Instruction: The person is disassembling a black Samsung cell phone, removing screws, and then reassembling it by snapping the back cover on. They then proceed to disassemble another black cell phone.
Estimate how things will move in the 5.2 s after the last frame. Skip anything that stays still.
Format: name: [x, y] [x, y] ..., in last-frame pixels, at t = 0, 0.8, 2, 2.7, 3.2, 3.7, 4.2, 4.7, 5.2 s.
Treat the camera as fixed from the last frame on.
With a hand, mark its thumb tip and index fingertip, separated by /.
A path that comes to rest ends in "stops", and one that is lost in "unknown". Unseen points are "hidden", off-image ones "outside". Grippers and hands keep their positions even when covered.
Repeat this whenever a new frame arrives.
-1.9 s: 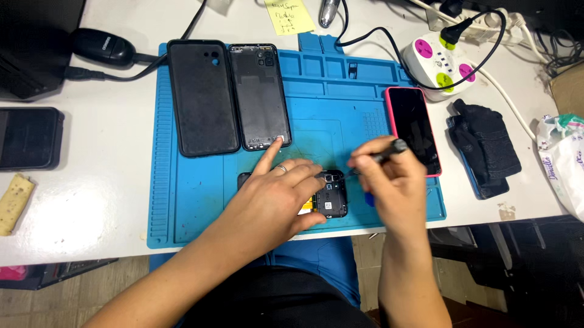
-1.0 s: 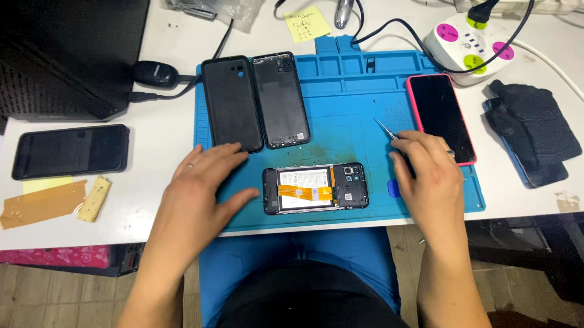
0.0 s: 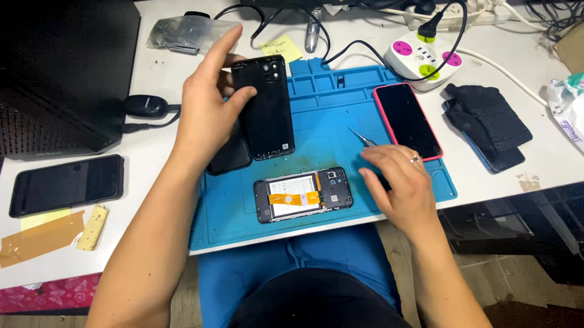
opened black Samsung phone with exposed battery: [303, 195] [303, 198] [293, 150] [355, 132] [398, 147] [407, 144] [372, 145] [365, 155] [425, 143]
black phone back cover: [265, 108] [205, 81] hidden [224, 118] [220, 123] [221, 135] stops
left hand: [252, 93]/[233, 20] [166, 45]/[166, 25] unknown
right hand: [363, 166]/[364, 156] [332, 217]/[319, 170] [302, 187]/[294, 132] [343, 178]/[328, 119] [424, 186]/[363, 116] [410, 189]/[380, 109] [384, 180]/[380, 121] [400, 173]/[399, 101] [456, 133]/[447, 121]

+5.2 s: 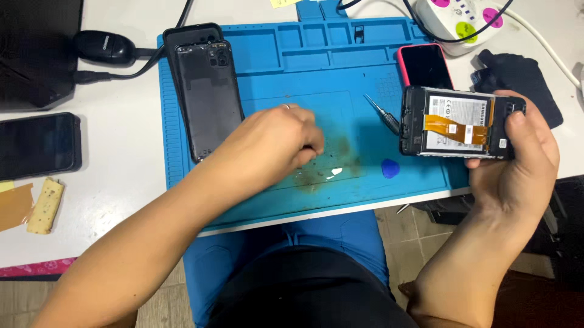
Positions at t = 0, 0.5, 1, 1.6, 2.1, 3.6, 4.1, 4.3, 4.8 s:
opened black Samsung phone with exposed battery: [463, 124] [457, 134] [433, 142] [345, 168] [342, 170] stops
left hand: [308, 152]/[310, 154] [323, 156]/[318, 157] [327, 144]/[321, 150] [271, 139]/[269, 149] [289, 161]/[291, 166] [302, 180]/[306, 173] [315, 168]/[299, 183] [312, 165]/[302, 176] [286, 178]/[289, 180]
right hand: [511, 115]/[494, 98] [514, 124]/[497, 105] [489, 130]/[475, 113] [372, 153]/[381, 132] [368, 173]/[383, 136] [377, 166]/[386, 141] stops

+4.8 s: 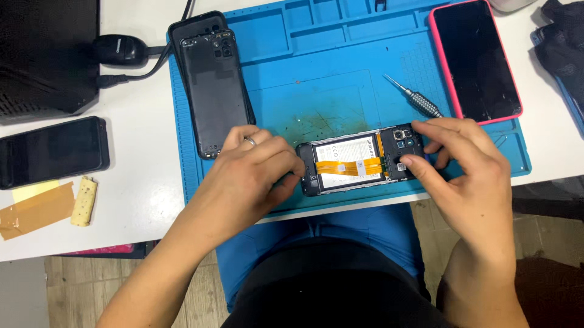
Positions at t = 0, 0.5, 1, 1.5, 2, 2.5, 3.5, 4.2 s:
black precision screwdriver: [420, 100] [420, 100] [420, 100] [420, 100] [420, 100] [423, 103] [333, 148] [325, 151]
left hand: [297, 172]/[298, 175] [303, 167]/[299, 173] [302, 170]/[302, 172] [294, 171]/[302, 177] [294, 184]/[303, 176] [308, 208]/[303, 183] stops
right hand: [404, 155]/[414, 127] [407, 157]/[415, 128] [407, 156]/[416, 128] [408, 156]/[416, 130] [410, 157]/[418, 130] [416, 112]/[427, 94] [346, 151]/[348, 138] [331, 158]/[335, 146]

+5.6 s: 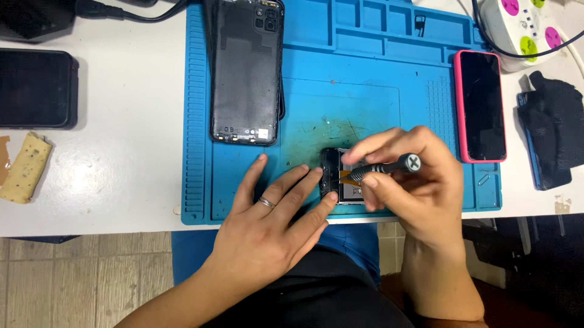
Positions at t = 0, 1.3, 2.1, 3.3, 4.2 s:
right hand: [366, 172]/[372, 165] [382, 169]/[353, 159] [360, 173]/[384, 160] [367, 180]/[363, 171] [352, 168]/[356, 156]

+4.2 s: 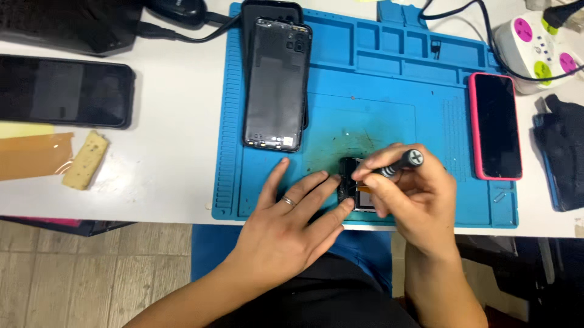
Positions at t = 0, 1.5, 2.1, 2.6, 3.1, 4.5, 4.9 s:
black precision screwdriver: [391, 169] [391, 176] [385, 175] [379, 184] [382, 184] [385, 176] [387, 174]
right hand: [369, 176]/[372, 165] [372, 179]/[382, 170] [367, 178]/[377, 169] [379, 186]/[365, 177] [377, 184]/[365, 176] [367, 182]/[364, 165] [361, 184]/[382, 172]

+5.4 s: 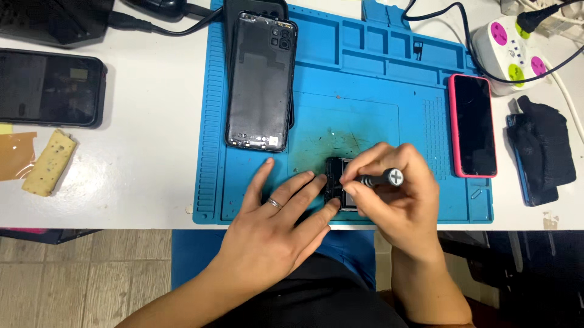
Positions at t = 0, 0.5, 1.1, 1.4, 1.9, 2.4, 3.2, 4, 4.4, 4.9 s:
opened black Samsung phone with exposed battery: [346, 191] [346, 191] [346, 191] [346, 191] [346, 191] [392, 197] [400, 172] [408, 158] [389, 160] [398, 163]
black phone back cover: [261, 82] [261, 82] [261, 82] [261, 82] [261, 82] [261, 82] [261, 82] [250, 69] [360, 128] [371, 123]
black precision screwdriver: [370, 180] [363, 187] [362, 185] [369, 178] [384, 189] [485, 164] [446, 159] stops
left hand: [331, 222]/[336, 201] [330, 224]/[337, 203] [327, 227]/[334, 208] [329, 227]/[334, 207] [329, 229]/[337, 211] [342, 221]/[349, 182] [370, 207]/[377, 142] [261, 112]/[219, 75] [342, 163]/[343, 121] [354, 158]/[364, 117]
right hand: [347, 185]/[372, 182] [350, 190]/[350, 178] [356, 197]/[345, 180] [351, 187]/[353, 176] [366, 169]/[384, 200] [465, 150]/[471, 142] [492, 202]/[471, 188] [440, 161]/[423, 144] [417, 167]/[390, 152] [424, 171]/[403, 156]

